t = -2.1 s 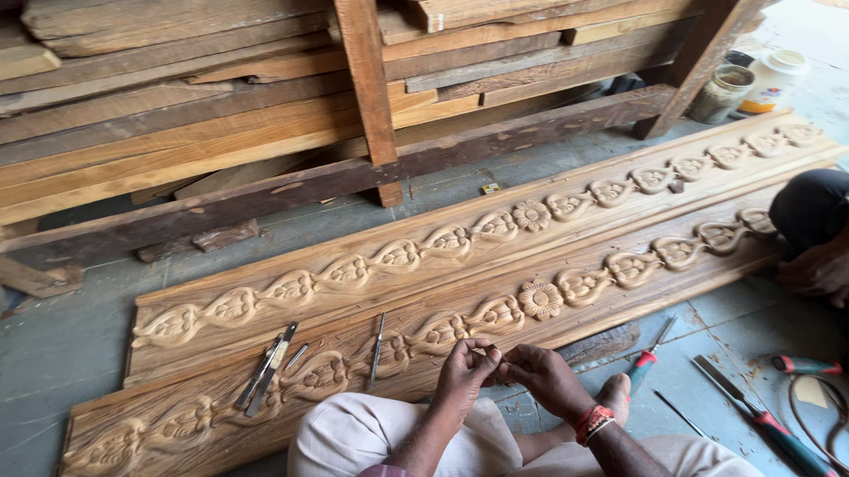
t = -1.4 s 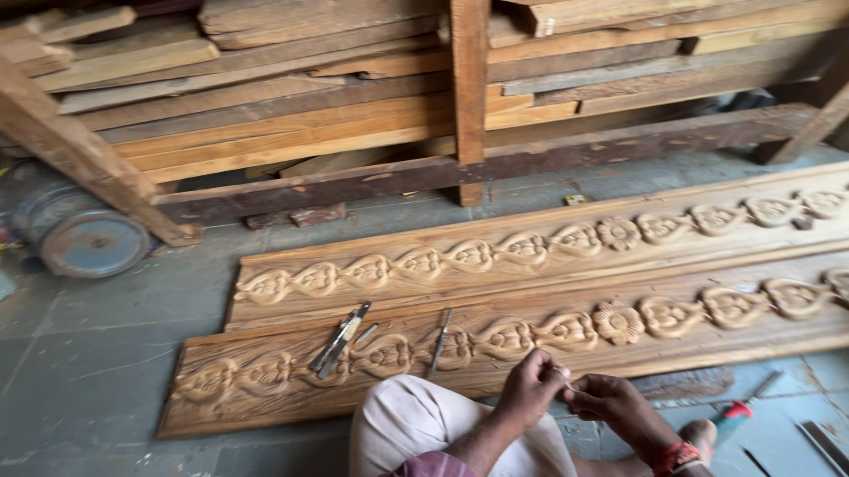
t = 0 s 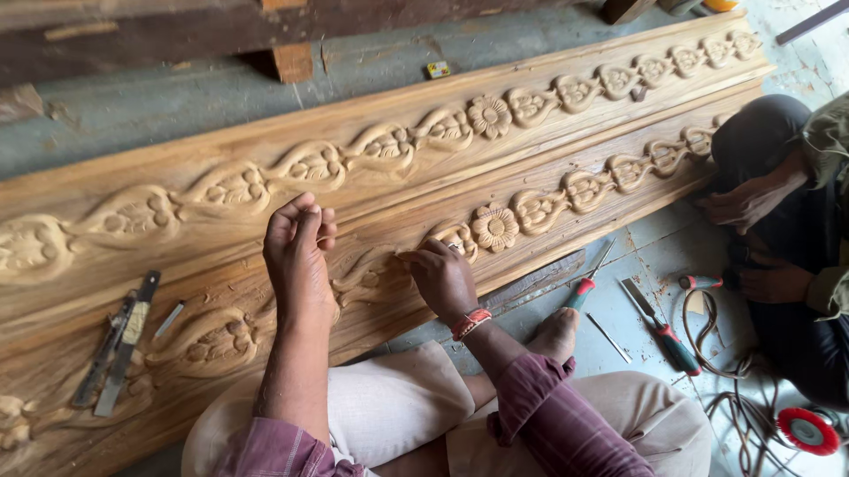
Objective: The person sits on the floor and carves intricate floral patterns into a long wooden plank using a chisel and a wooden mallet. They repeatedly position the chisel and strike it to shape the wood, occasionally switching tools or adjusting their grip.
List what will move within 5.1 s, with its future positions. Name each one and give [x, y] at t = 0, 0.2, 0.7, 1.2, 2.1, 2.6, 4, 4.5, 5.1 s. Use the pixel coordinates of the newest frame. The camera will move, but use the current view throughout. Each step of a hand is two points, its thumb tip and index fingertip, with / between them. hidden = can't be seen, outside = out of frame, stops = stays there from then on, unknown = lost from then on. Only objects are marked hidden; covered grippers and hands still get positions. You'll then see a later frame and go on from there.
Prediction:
small folded reddish sandpaper: [402, 258] [400, 253] [404, 269] [392, 240] hidden hidden hidden [444, 316] [466, 295]
left hand: [316, 209]/[314, 200] [322, 205]/[322, 197] [328, 205]/[327, 198] [328, 208]/[328, 199] [326, 204]/[325, 196] [324, 203]/[324, 194] [343, 207]/[342, 197] [358, 219]/[359, 211] [467, 287]/[464, 285]
right hand: [410, 264]/[405, 256] [408, 264]/[402, 256] [405, 265]/[397, 256] [399, 253]/[391, 244] [375, 266]/[364, 260] [383, 266]/[376, 259] [386, 255]/[382, 246] [449, 321]/[440, 310] [492, 322]/[476, 318]

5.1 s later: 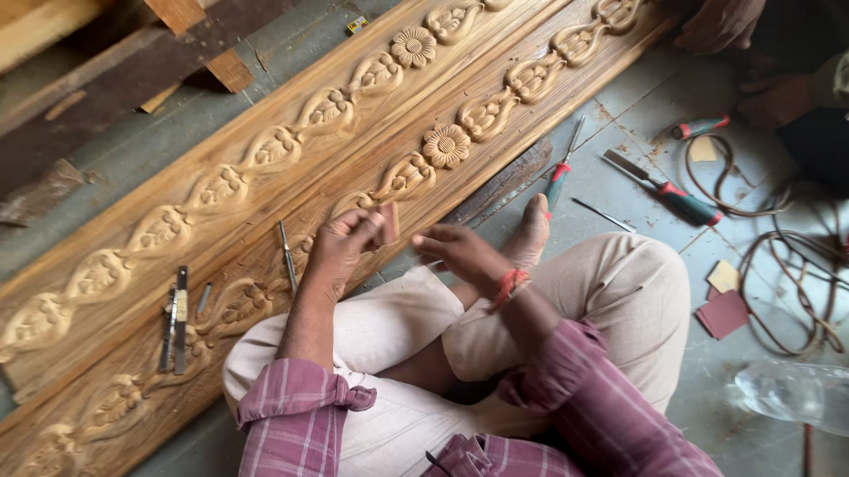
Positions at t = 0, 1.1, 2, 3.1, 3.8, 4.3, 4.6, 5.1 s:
left hand: [379, 215]/[385, 214] [366, 236]/[361, 233] [356, 225]/[358, 226] [349, 240]/[339, 233] [352, 237]/[356, 231] [361, 235]/[353, 233] [353, 240]/[347, 237] [349, 243]/[356, 230]
right hand: [415, 239]/[410, 241] [480, 216]/[480, 196] [473, 231]/[467, 204] [464, 245]/[461, 221] [454, 247]/[450, 219] [451, 255]/[448, 226] [457, 257]/[452, 231] [458, 259]/[456, 230]

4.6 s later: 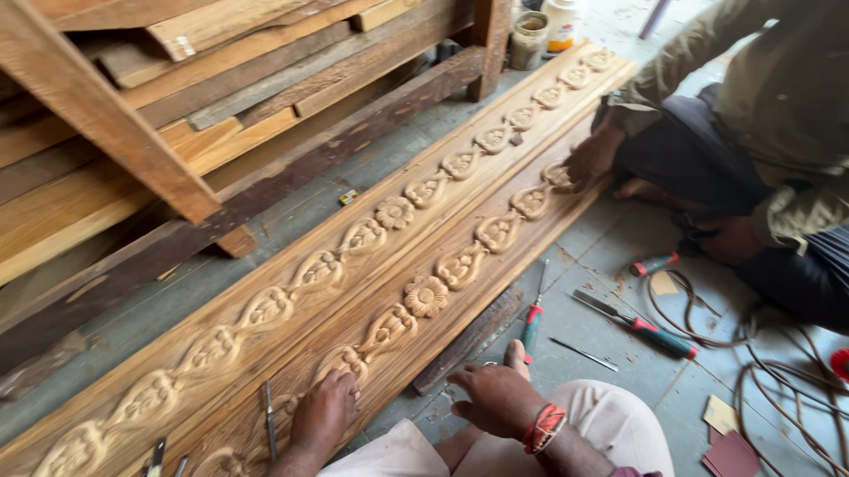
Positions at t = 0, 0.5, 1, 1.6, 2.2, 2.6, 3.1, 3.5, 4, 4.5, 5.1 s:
left hand: [359, 395]/[353, 392] [355, 398]/[361, 383] [357, 393]/[360, 381] [377, 377]/[374, 377] [365, 383]/[360, 375] [367, 381]/[359, 376] [355, 384]/[356, 373] [355, 378]/[362, 374] [350, 390]/[349, 387] [325, 381]/[319, 385] [379, 367]/[408, 364]
right hand: [456, 411]/[450, 383] [457, 412]/[454, 380] [457, 412]/[450, 380] [458, 414]/[453, 382] [467, 411]/[463, 383] [456, 410]/[450, 381] [453, 413]/[449, 382] [458, 409]/[452, 376] [458, 403]/[453, 373] [441, 402]/[440, 370] [406, 415]/[408, 394]

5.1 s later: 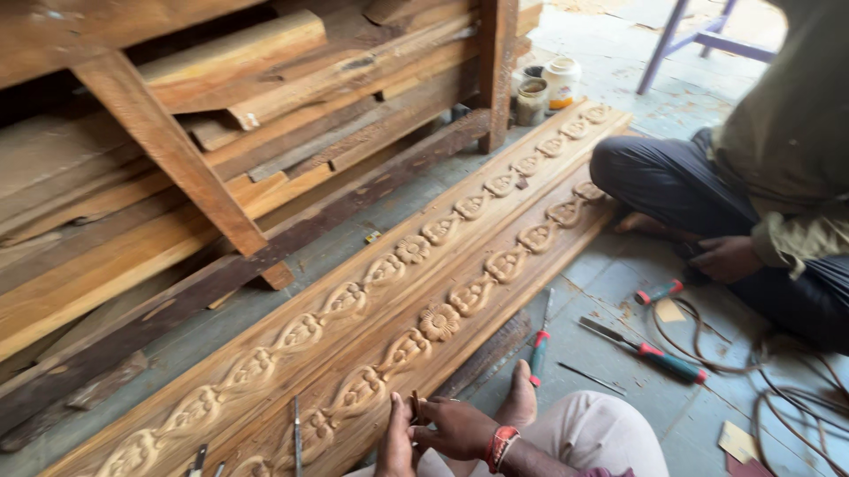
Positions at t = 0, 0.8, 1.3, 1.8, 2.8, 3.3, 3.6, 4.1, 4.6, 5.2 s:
small folded reddish sandpaper: [415, 405] hidden hidden hidden [363, 416] [359, 414] [356, 412] [349, 414] [342, 415] [354, 361]
right hand: [411, 435]/[415, 418] [411, 405]/[407, 396] [414, 399]/[409, 394] [427, 410]/[418, 404] [365, 423]/[368, 416] [344, 425]/[348, 415] [349, 418]/[357, 406] [344, 423]/[350, 406] [346, 421]/[352, 406] [355, 378]/[352, 373]

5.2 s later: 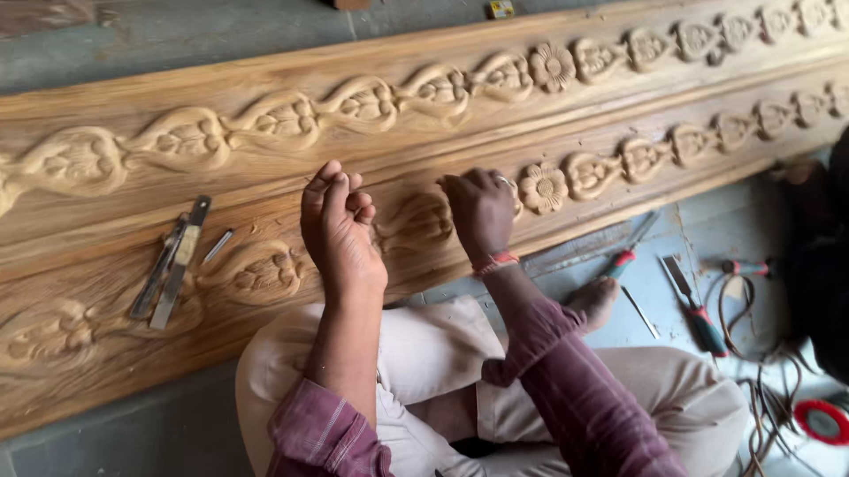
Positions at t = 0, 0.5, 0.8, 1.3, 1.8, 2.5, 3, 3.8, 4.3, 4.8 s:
small folded reddish sandpaper: [443, 183] hidden hidden hidden hidden hidden [430, 245] hidden hidden outside
left hand: [339, 185]/[332, 174] [340, 181]/[333, 171] [343, 179]/[336, 168] [341, 180]/[336, 171] [346, 178]/[341, 166] [343, 180]/[339, 167] [345, 180]/[341, 166] [349, 185]/[346, 172] [445, 214]/[444, 187] unknown
right hand: [435, 204]/[432, 195] [412, 234]/[404, 222] [412, 243]/[399, 230] [413, 236]/[405, 229] [410, 221]/[403, 214] [434, 201]/[429, 194] [436, 250]/[446, 245] [457, 244]/[461, 232] [585, 290]/[585, 276] outside

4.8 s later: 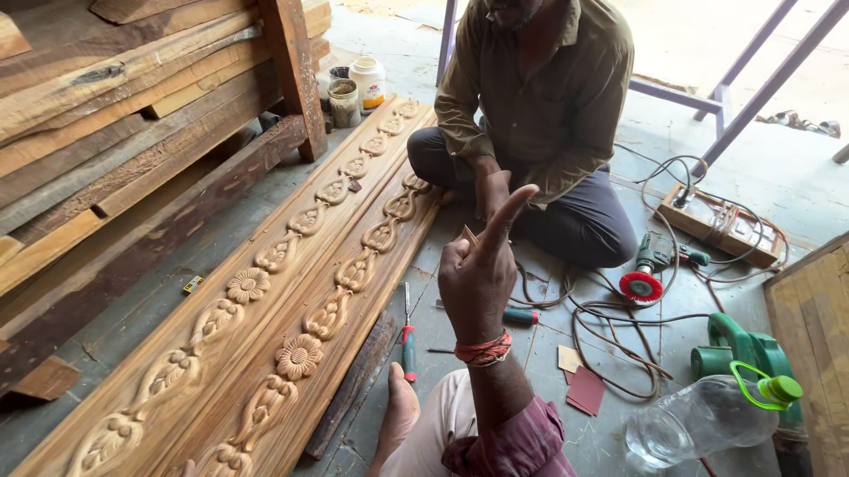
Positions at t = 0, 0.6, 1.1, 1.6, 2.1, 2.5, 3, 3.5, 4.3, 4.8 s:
small folded reddish sandpaper: [467, 238] [333, 395] [271, 468] hidden hidden hidden [230, 456] stops
right hand: [470, 243]/[543, 191] [326, 368]/[321, 338] [286, 445]/[280, 427] [341, 332]/[328, 334] [330, 334]/[320, 338] [327, 334]/[317, 339] [332, 342]/[326, 340] [336, 440]/[316, 427] [464, 312]/[454, 305] [467, 322]/[455, 319]

